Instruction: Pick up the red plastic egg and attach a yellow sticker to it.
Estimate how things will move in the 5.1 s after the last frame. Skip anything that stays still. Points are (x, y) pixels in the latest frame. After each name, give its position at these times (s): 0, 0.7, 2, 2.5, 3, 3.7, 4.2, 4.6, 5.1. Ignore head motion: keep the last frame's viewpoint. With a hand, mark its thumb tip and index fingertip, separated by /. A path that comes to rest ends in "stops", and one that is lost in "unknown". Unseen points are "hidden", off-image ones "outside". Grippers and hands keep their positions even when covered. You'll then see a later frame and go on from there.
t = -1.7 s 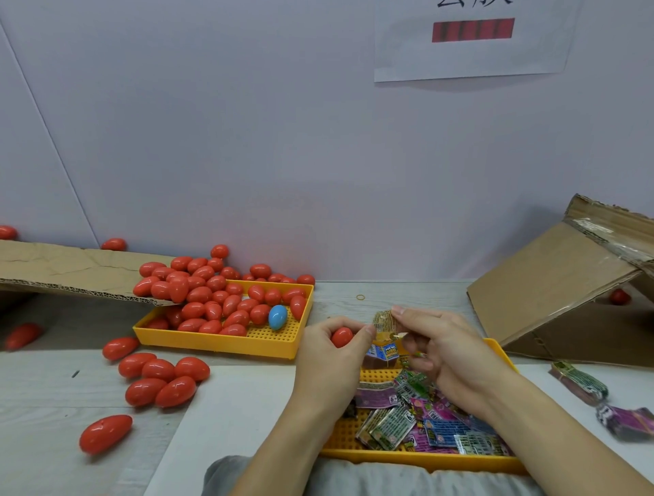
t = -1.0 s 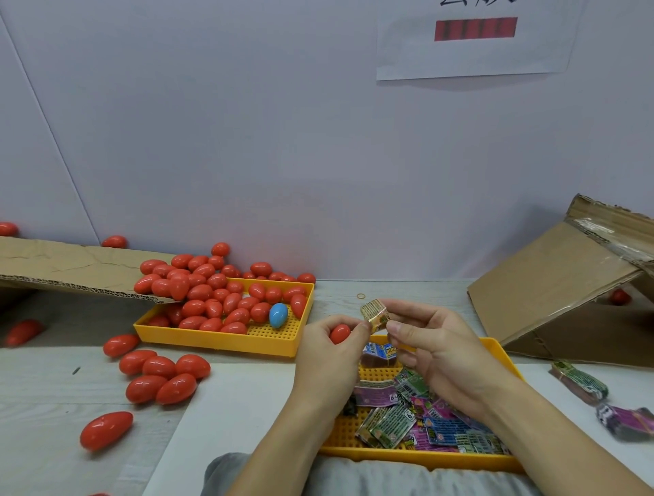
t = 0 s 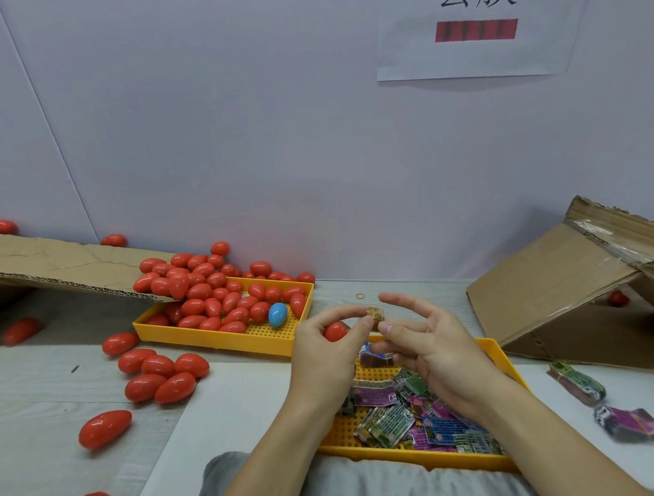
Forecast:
red plastic egg: (336, 331) (357, 342) (359, 340) (335, 329) (350, 335) (368, 331) (368, 326) stops
yellow sticker sleeve: (374, 317) (393, 353) (394, 340) (369, 330) (384, 344) (391, 326) (387, 319) (382, 316) (385, 322)
left hand: (371, 313)/(374, 308) (389, 338)/(395, 349) (395, 340)/(386, 329) (357, 320)/(363, 316) (375, 328)/(380, 329) (380, 331)/(377, 317) (379, 328)/(371, 315) (380, 318)/(371, 311) (384, 328)/(374, 312)
right hand: (378, 325)/(377, 292) (402, 352)/(370, 304) (397, 325)/(386, 305) (371, 312)/(371, 317) (383, 325)/(379, 335) (396, 308)/(396, 317) (392, 317)/(390, 311) (389, 323)/(382, 314) (391, 308)/(390, 311)

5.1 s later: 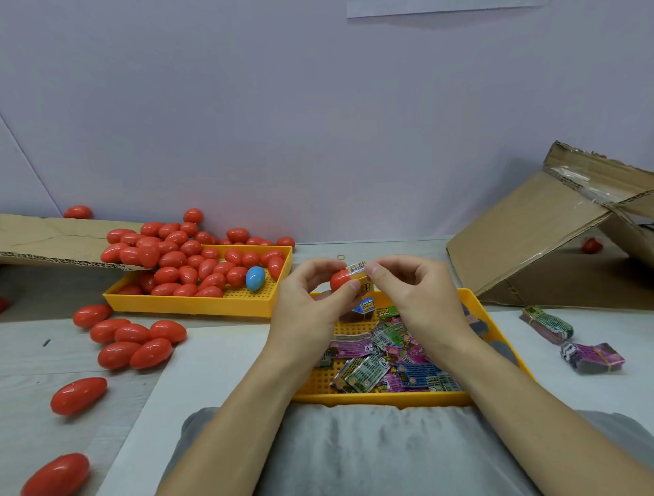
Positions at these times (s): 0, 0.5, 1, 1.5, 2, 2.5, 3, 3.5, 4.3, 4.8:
yellow sticker sleeve: (360, 275) (368, 282) (368, 284) (354, 274) (352, 271) (369, 283) (366, 282) (362, 281) (357, 277) (346, 279)
left hand: (359, 282)/(349, 267) (363, 285)/(356, 272) (368, 289)/(357, 270) (353, 277)/(352, 266) (344, 273)/(343, 263) (368, 289)/(358, 272) (368, 291)/(359, 274) (366, 290)/(362, 271) (358, 280)/(355, 273) (359, 279)/(364, 278)
right hand: (365, 261)/(363, 263) (368, 263)/(364, 266) (368, 264)/(364, 267) (363, 273)/(355, 264) (358, 278)/(353, 257) (371, 267)/(374, 244) (369, 267)/(376, 245) (365, 273)/(368, 250) (337, 300)/(342, 255) (341, 305)/(334, 262)

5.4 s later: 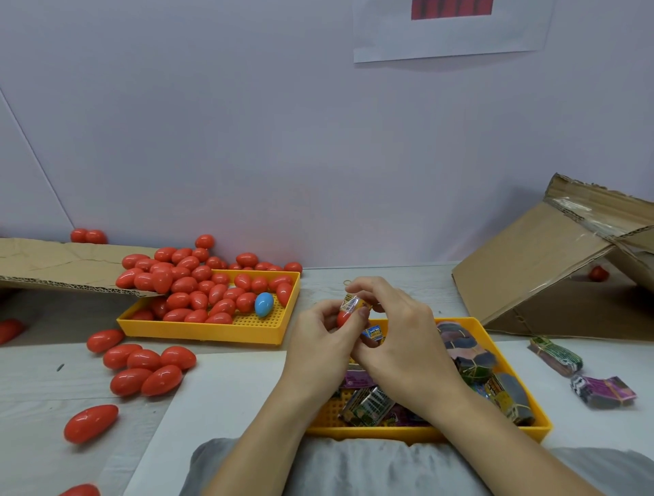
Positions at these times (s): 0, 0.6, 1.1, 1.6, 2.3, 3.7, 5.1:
left hand: (364, 306)/(368, 305) (366, 300)/(369, 316) (369, 303)/(369, 337) (350, 295)/(378, 317) (345, 297)/(374, 317) (350, 293)/(379, 315) (343, 300)/(378, 312)
right hand: (348, 333)/(343, 290) (347, 337)/(340, 293) (350, 339)/(342, 293) (347, 331)/(343, 292) (344, 331)/(343, 291) (345, 333)/(336, 307) (336, 325)/(344, 284)

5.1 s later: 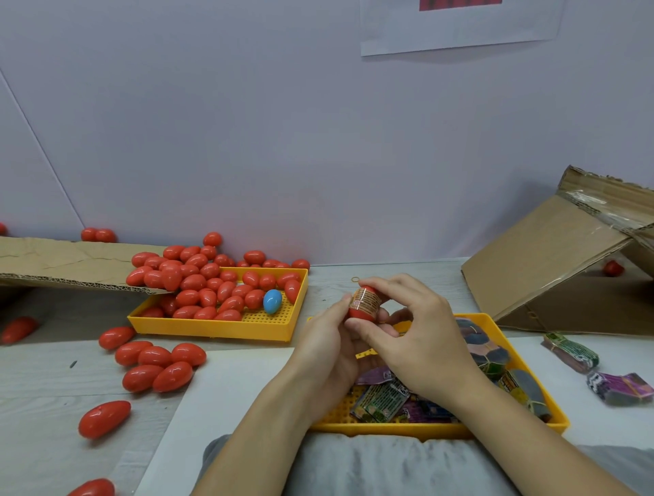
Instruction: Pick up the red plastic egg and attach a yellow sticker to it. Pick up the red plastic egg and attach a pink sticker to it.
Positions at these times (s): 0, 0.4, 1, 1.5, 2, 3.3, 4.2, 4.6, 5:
red plastic egg: (292, 291) (292, 291) (292, 291) (292, 291) (292, 291) (292, 291) (292, 291) (298, 284) (305, 259)
left hand: (353, 295)/(388, 307) (358, 298)/(390, 315) (360, 295)/(368, 297) (370, 299)/(359, 303) (363, 297)/(356, 306) (363, 298)/(375, 305) (282, 286)/(298, 268) (289, 299)/(301, 280) (313, 271)/(308, 256)
right hand: (347, 320)/(354, 279) (347, 318)/(354, 280) (366, 312)/(360, 272) (366, 309)/(358, 270) (359, 314)/(361, 284) (436, 265)/(420, 258) (387, 319)/(370, 330) (386, 318)/(368, 325) (384, 314)/(367, 318)

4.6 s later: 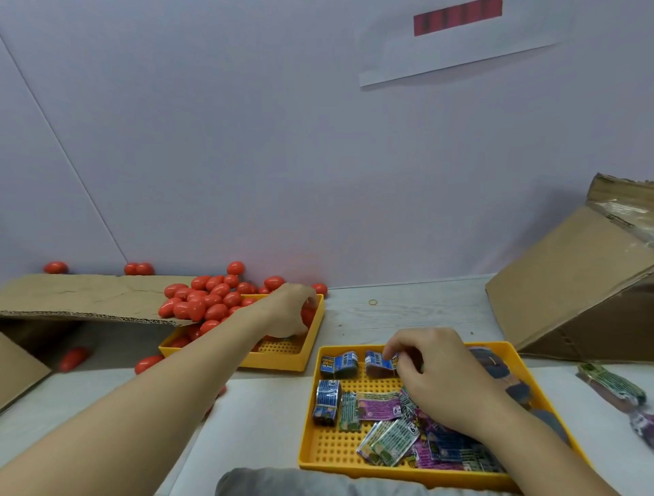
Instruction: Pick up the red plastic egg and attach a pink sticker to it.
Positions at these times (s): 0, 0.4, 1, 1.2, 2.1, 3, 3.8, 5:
red plastic egg: (308, 315) (305, 296) (378, 334) (369, 326) (353, 326) (326, 334) (300, 327) (314, 328)
pink sticker sleeve: (379, 408) (379, 408) (379, 408) (379, 408) (379, 408) (379, 408) (364, 414) (397, 343)
left hand: (305, 326)/(317, 306) (323, 301)/(318, 286) (372, 330)/(379, 327) (375, 330)/(375, 316) (375, 319)/(376, 314) (344, 315)/(365, 330) (319, 312)/(322, 307) (353, 314)/(333, 309)
right hand: (396, 349)/(377, 357) (393, 345)/(375, 350) (371, 346)/(381, 312) (379, 330)/(373, 301) (375, 328)/(368, 301) (361, 346)/(355, 308) (348, 419)/(356, 404) (393, 328)/(392, 334)

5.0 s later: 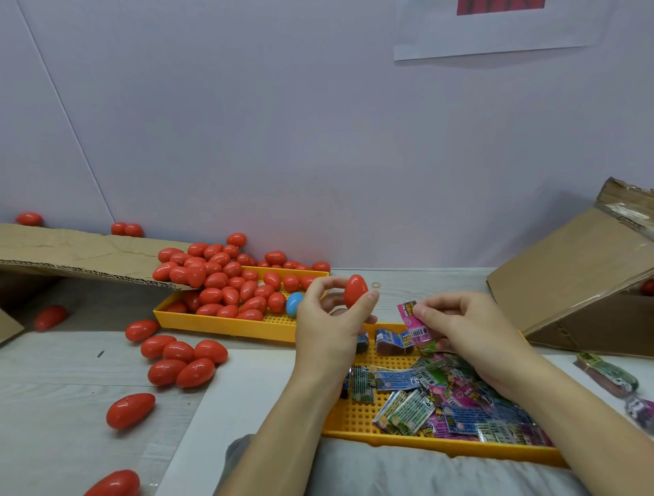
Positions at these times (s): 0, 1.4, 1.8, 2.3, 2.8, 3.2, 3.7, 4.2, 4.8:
red plastic egg: (356, 291) (374, 326) (368, 322) (370, 323) (358, 314) (361, 316) (364, 317) (363, 319) (370, 323)
pink sticker sleeve: (414, 321) (413, 334) (411, 326) (414, 310) (397, 309) (398, 307) (404, 311) (403, 306) (407, 303)
left hand: (376, 288)/(354, 282) (414, 320)/(413, 329) (404, 307)/(409, 317) (412, 315)/(407, 323) (389, 298)/(392, 312) (391, 300)/(397, 320) (396, 302)/(402, 327) (397, 300)/(402, 310) (407, 305)/(406, 323)
right hand: (410, 306)/(408, 313) (401, 306)/(397, 308) (409, 299)/(405, 299) (415, 295)/(410, 284) (398, 311)/(388, 297) (410, 299)/(387, 300) (401, 308)/(392, 316) (410, 305)/(398, 316) (418, 293)/(401, 298)

